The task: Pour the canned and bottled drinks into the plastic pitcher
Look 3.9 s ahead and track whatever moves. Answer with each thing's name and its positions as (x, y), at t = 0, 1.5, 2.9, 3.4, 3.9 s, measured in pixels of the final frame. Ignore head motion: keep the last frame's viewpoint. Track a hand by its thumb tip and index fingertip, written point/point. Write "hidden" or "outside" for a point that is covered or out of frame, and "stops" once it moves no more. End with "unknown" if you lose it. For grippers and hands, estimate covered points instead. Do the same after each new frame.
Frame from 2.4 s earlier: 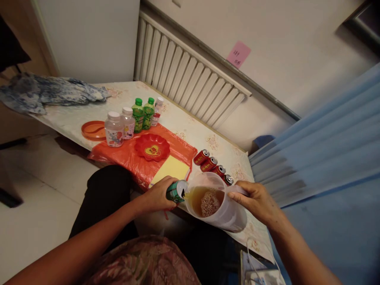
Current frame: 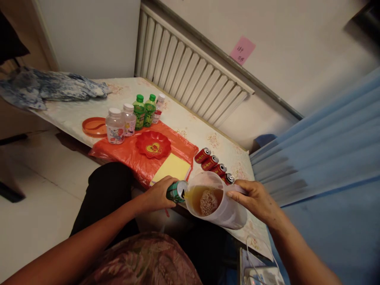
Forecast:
clear plastic pitcher: (215, 201) (177, 133) (160, 129) stops
green drink can: (177, 192) (157, 179) (173, 176) (192, 188) (220, 196)
left hand: (176, 203)/(181, 185) (154, 190)/(161, 173) (172, 187)/(173, 169) (190, 199)/(194, 180) (180, 172)/(182, 164)
right hand: (226, 191)/(240, 201) (199, 130)/(199, 138) (175, 186)/(178, 170) (189, 197)/(194, 181) (218, 196)/(224, 191)

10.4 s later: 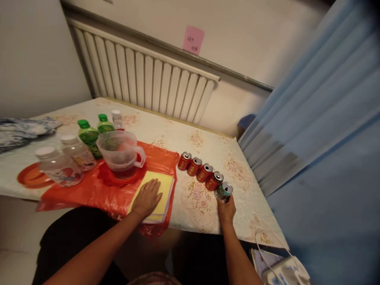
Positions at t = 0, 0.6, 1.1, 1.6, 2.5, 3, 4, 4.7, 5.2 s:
clear bottle with pink fruit label: (59, 168) (59, 168) (59, 168) (69, 170) (80, 184) (142, 201) (158, 219) (154, 223) (142, 221)
white bottle cap: (46, 152) (46, 152) (46, 152) (47, 154) (44, 170) (124, 180) (171, 206) (170, 204) (161, 183)
left hand: (160, 193)/(161, 184) (152, 193)/(155, 185) (84, 189)/(66, 183) (75, 173)/(39, 172) (81, 189)/(64, 190) (139, 211)/(131, 201) (149, 244)/(156, 213) (144, 248)/(151, 216) (127, 247)/(135, 215)
right hand: (219, 196)/(225, 192) (220, 207)/(224, 203) (220, 208)/(221, 204) (220, 208)/(221, 204) (220, 209)/(221, 206) (161, 220)/(166, 199) (167, 210)/(169, 196) (168, 204)/(167, 197) (159, 177)/(160, 178)

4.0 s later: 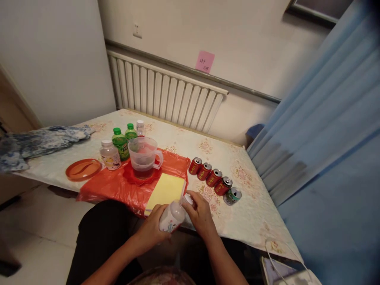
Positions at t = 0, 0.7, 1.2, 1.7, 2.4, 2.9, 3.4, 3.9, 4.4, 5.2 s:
clear plastic pitcher: (143, 156) (143, 156) (143, 156) (143, 156) (142, 157) (140, 158) (143, 150) (177, 168) (210, 198) (220, 210)
clear bottle with pink fruit label: (172, 217) (167, 219) (154, 215) (148, 214) (142, 213) (138, 215) (136, 215) (149, 207) (166, 209) (175, 213)
white bottle cap: (188, 199) (186, 199) (176, 183) (171, 183) stops
left hand: (167, 233)/(173, 207) (163, 236)/(168, 210) (149, 234)/(155, 208) (144, 233)/(149, 208) (139, 231)/(143, 206) (137, 230)/(143, 205) (135, 230)/(141, 204) (147, 227)/(150, 200) (164, 228)/(166, 199) (169, 232)/(174, 201)
right hand: (184, 203)/(185, 192) (184, 199)/(183, 193) (174, 178)/(175, 179) (170, 178)/(170, 181) (157, 157)/(158, 156) (154, 152)/(156, 161) (159, 142)/(162, 151) (197, 151)/(204, 164) (229, 178)/(237, 189) (233, 190)/(249, 198)

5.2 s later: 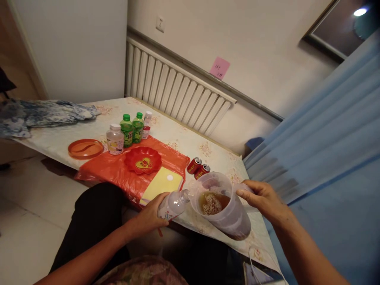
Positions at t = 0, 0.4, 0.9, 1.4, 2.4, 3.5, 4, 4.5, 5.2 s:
clear plastic pitcher: (221, 206) (221, 205) (222, 206) (221, 205) (218, 204) (204, 199) (176, 158) (149, 147) (148, 148)
clear bottle with pink fruit label: (173, 205) (173, 206) (174, 208) (173, 208) (172, 209) (165, 205) (154, 200) (145, 198) (148, 197)
left hand: (165, 221)/(173, 194) (163, 222)/(173, 195) (163, 223)/(173, 196) (162, 224)/(172, 197) (162, 224)/(170, 198) (161, 220)/(164, 194) (152, 217)/(153, 192) (145, 213)/(147, 188) (143, 214)/(148, 191)
right hand: (235, 190)/(248, 200) (234, 189)/(246, 199) (232, 191)/(243, 200) (229, 190)/(240, 199) (226, 188)/(235, 197) (216, 184)/(225, 192) (191, 141)/(194, 153) (164, 140)/(164, 148) (168, 181)/(169, 174)

